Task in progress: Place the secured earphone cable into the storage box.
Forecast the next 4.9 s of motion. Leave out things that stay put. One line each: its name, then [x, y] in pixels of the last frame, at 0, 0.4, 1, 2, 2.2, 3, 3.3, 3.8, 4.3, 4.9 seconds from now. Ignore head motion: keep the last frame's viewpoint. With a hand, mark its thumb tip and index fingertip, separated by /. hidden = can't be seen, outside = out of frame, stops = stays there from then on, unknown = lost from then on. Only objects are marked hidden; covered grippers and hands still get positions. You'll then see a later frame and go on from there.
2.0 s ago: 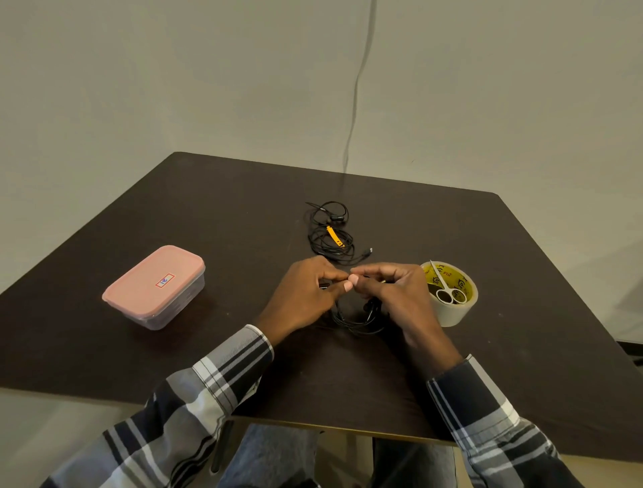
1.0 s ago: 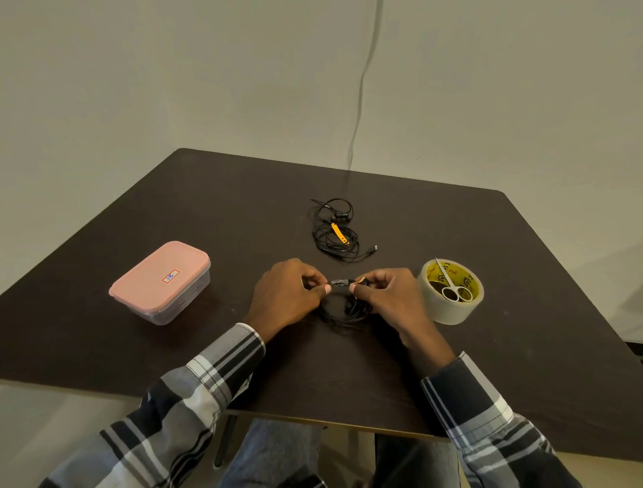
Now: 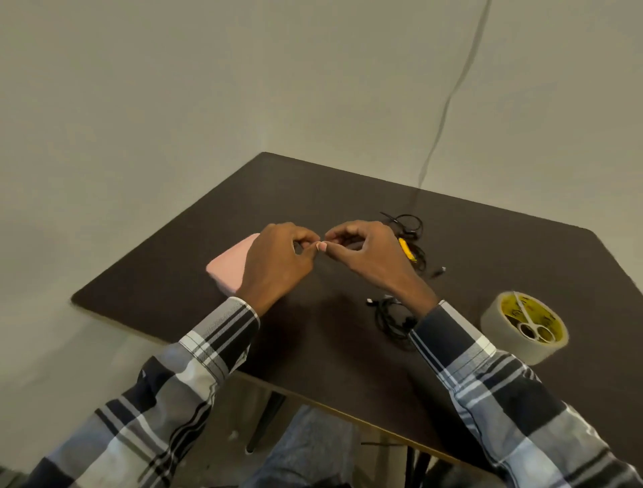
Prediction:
coiled black earphones with tape: [396, 319] [396, 319] [396, 319] [396, 319] [396, 319] [396, 319] [396, 319] [412, 318] [394, 258] [315, 251]
pink box lid: [231, 263] [252, 260] [284, 259] [320, 230] [313, 236] stops
clear plastic storage box: [225, 288] [261, 287] [293, 284] [318, 268] [315, 267] [309, 264] stops
left hand: [321, 243]/[320, 239] [243, 263]/[231, 245] [288, 287]/[276, 245] [312, 289]/[291, 229] [312, 288]/[288, 231] [328, 251]/[317, 214] [389, 279]/[385, 272] [392, 298]/[383, 297] [374, 238]/[370, 240] [302, 234]/[299, 234]
right hand: [320, 244]/[328, 240] [251, 269]/[252, 235] [283, 268]/[291, 232] [340, 218]/[337, 221] [330, 220]/[327, 226] [384, 255]/[389, 254] [402, 294]/[410, 287] [410, 301]/[407, 296] [396, 237]/[396, 230] [325, 236]/[325, 231]

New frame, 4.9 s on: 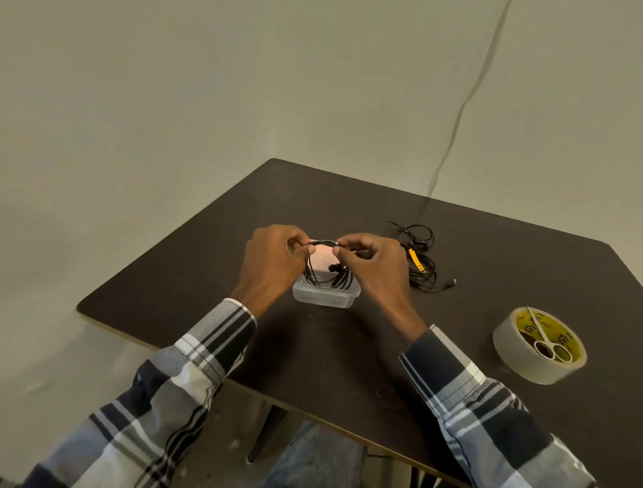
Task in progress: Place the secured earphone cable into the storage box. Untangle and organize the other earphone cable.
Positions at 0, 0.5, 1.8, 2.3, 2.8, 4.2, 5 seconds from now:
coiled black earphones with tape: [329, 267] [333, 280] [320, 273] stops
black earphones with yellow strap: [416, 259] [416, 259] [416, 259] [416, 259] [438, 250] [475, 251] [460, 242]
left hand: [313, 245]/[310, 245] [318, 257]/[315, 256] [297, 251]/[293, 256] [409, 265]/[400, 266] [423, 287]/[423, 280] [476, 198]/[478, 207] [471, 176]/[467, 196]
right hand: [336, 248]/[337, 243] [344, 262]/[343, 262] [392, 277]/[389, 273] [444, 290]/[442, 280] [439, 295]/[435, 295] [487, 222]/[485, 203] [528, 182]/[521, 177]

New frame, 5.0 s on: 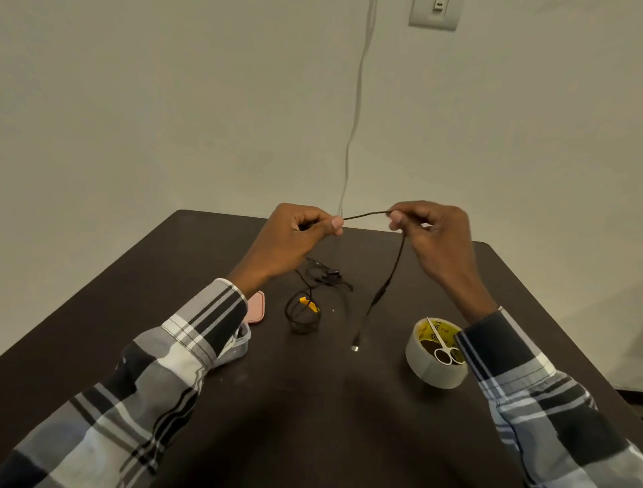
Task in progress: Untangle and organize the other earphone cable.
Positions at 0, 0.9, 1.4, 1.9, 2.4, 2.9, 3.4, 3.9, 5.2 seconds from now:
black earphones with yellow strap: [311, 292] [317, 291] [295, 282] [315, 289] [322, 278] [334, 290] [337, 288] [348, 284] [354, 269]
left hand: [341, 216]/[344, 233] [354, 212]/[358, 229] [312, 218]/[315, 237] [341, 226]/[344, 244] [325, 228]/[326, 248] [346, 238]/[342, 252] [328, 247]/[333, 242] [345, 259]/[340, 249] [318, 227]/[325, 239]
right hand: [392, 213]/[386, 209] [354, 230]/[347, 219] [437, 183]/[432, 182] [335, 243]/[328, 230] [423, 173]/[415, 174] [344, 233]/[338, 223] [351, 246]/[353, 252] [354, 239]/[355, 246] [376, 231]/[376, 234]

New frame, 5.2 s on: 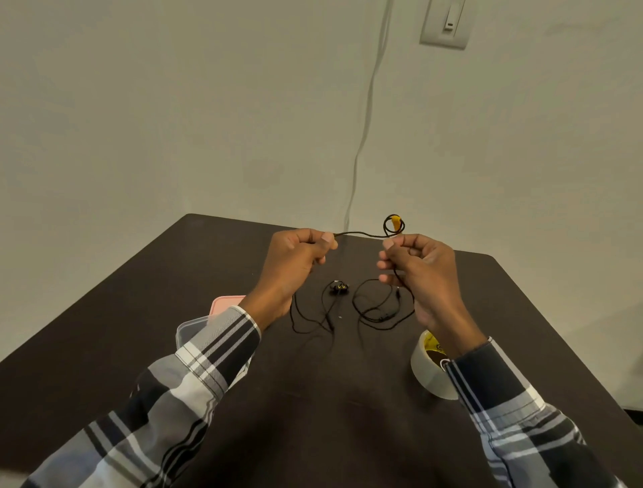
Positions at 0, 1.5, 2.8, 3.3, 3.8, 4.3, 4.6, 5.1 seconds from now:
black earphones with yellow strap: [364, 277] [351, 265] [355, 287] [398, 198] [353, 280] [377, 255] [411, 251] [409, 251]
left hand: [329, 235]/[336, 247] [266, 238]/[273, 270] [363, 196]/[352, 232] [322, 220]/[326, 240] [327, 225]/[331, 239] [336, 225]/[343, 243] [333, 236]/[335, 256] [347, 265]/[348, 285]
right hand: [386, 240]/[385, 244] [445, 201]/[443, 195] [376, 199]/[374, 210] [495, 129]/[483, 135] [405, 200]/[404, 198] [368, 204]/[360, 226] [410, 174]/[400, 198] [414, 166]/[403, 191]

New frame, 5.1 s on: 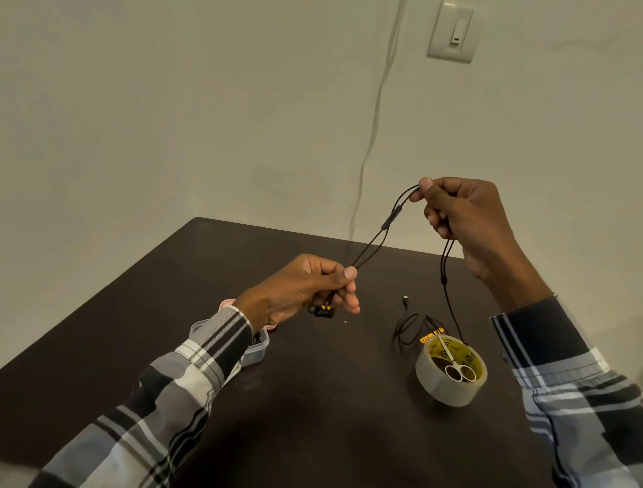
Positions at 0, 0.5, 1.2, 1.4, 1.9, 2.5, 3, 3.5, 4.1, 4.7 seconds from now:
black earphones with yellow strap: [417, 257] [425, 258] [416, 272] [406, 280] [319, 241] [328, 277] [354, 292] [349, 276] [320, 255] [363, 288]
left hand: [356, 270]/[357, 289] [355, 273]/[366, 283] [374, 311]/[379, 328] [370, 295]/[370, 320] [286, 187]/[299, 207] [321, 226]/[326, 247] [350, 264]/[356, 288] [348, 240]/[349, 258] [320, 214]/[331, 224] [365, 271]/[373, 287]
right hand: [424, 175]/[412, 198] [430, 179]/[423, 198] [419, 189]/[415, 206] [402, 207]/[400, 224] [351, 283]/[340, 296] [376, 301]/[376, 313] [378, 217]/[377, 226] [373, 216]/[369, 230] [343, 317]/[332, 318] [390, 213]/[388, 228]

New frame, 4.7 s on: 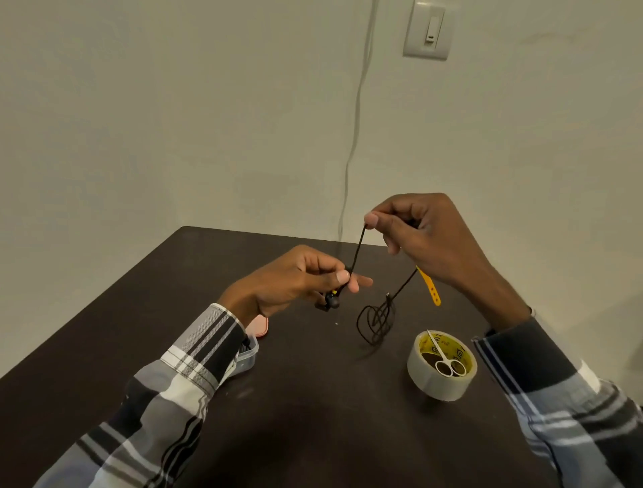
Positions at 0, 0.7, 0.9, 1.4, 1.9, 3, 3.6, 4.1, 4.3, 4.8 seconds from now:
black earphones with yellow strap: [347, 290] [307, 251] [298, 251] [339, 286] [325, 305] [330, 275] [324, 299] [293, 238] [299, 254] [339, 297]
left hand: [348, 273]/[356, 288] [303, 219]/[313, 230] [291, 219]/[305, 227] [335, 279]/[341, 290] [327, 288]/[329, 309] [329, 268]/[339, 277] [330, 281]/[340, 300] [286, 216]/[299, 220] [304, 240]/[315, 244] [339, 297]/[350, 306]
right hand: [368, 214]/[367, 228] [324, 290]/[321, 312] [330, 310]/[326, 328] [350, 275]/[360, 290] [352, 243]/[352, 242] [362, 281]/[356, 290] [375, 214]/[371, 231] [325, 305]/[325, 317] [331, 294]/[332, 307] [363, 236]/[365, 246]

